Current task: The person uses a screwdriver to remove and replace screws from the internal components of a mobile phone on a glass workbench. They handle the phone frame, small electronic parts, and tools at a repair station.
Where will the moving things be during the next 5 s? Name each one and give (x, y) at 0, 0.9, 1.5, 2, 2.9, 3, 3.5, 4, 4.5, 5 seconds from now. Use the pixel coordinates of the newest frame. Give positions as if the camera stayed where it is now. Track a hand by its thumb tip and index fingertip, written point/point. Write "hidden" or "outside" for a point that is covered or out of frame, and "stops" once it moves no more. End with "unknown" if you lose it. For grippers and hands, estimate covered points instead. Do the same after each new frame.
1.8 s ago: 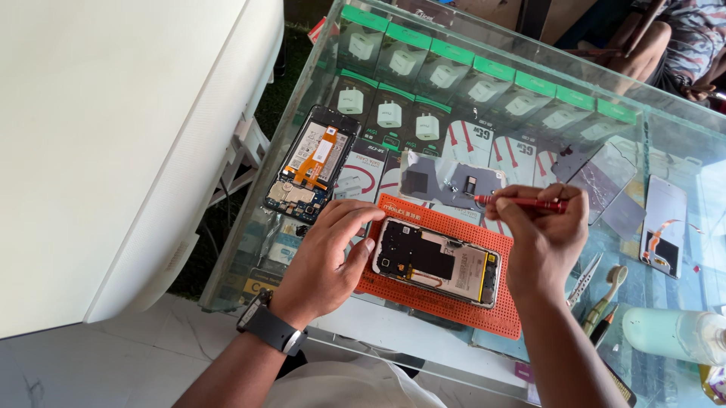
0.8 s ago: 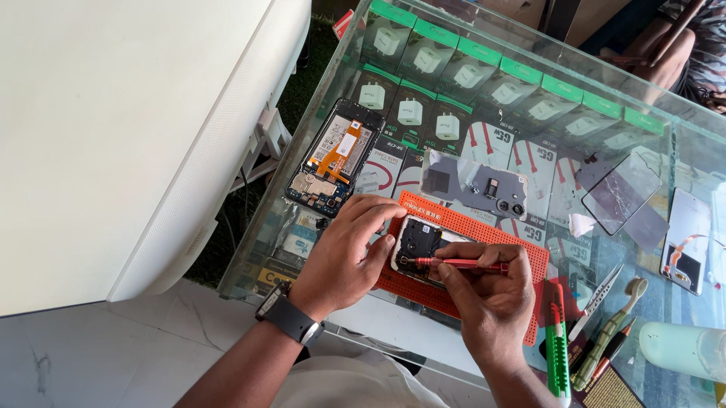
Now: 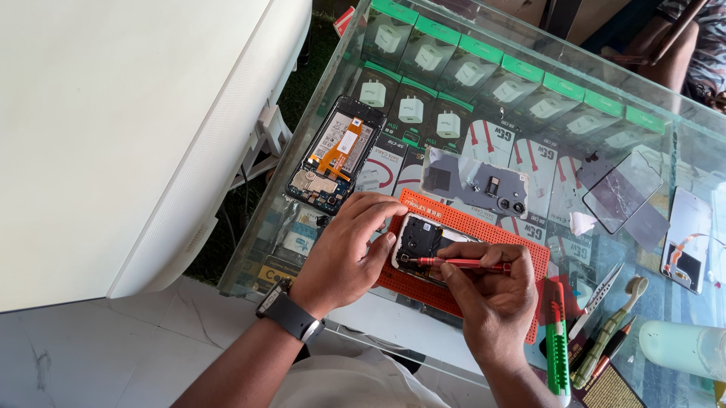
red precision screwdriver: (457, 263) (458, 261) (453, 259) (436, 255) (402, 248) (402, 248) (402, 249) (546, 205) (528, 200) (536, 203)
right hand: (451, 268)/(484, 262) (451, 265)/(483, 258) (440, 264)/(469, 254) (406, 262)/(411, 244) (399, 262)/(405, 229) (394, 255)/(409, 231) (397, 261)/(410, 233) (535, 204)/(573, 199) (525, 198)/(559, 197) (527, 200)/(564, 199)

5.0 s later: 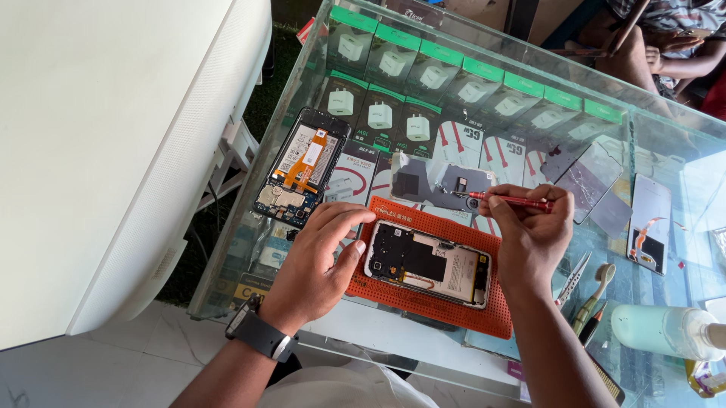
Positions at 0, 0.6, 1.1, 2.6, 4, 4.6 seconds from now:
red precision screwdriver: (506, 201) (485, 262) (527, 299) (441, 285) (400, 254) (397, 258)
right hand: (497, 198)/(532, 195) (481, 267)/(517, 259) (523, 299)/(554, 297) (433, 290)/(463, 285) (393, 266)/(409, 237) (379, 283)/(401, 242)

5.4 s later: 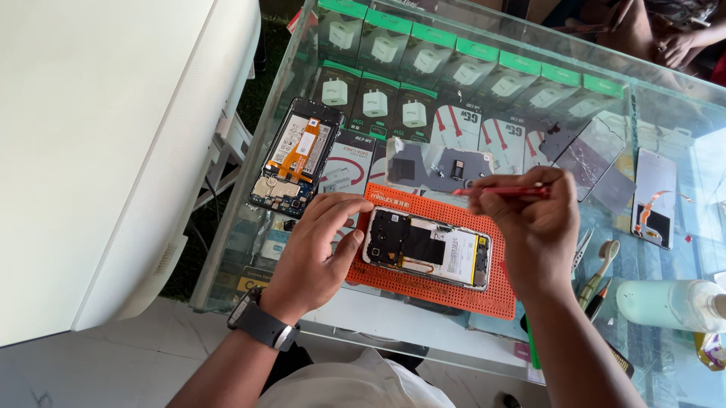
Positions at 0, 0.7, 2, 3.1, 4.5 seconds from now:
red precision screwdriver: (499, 192) (489, 160) (549, 252) stops
right hand: (485, 193)/(515, 182) (481, 160)/(510, 150) (547, 248)/(567, 253) stops

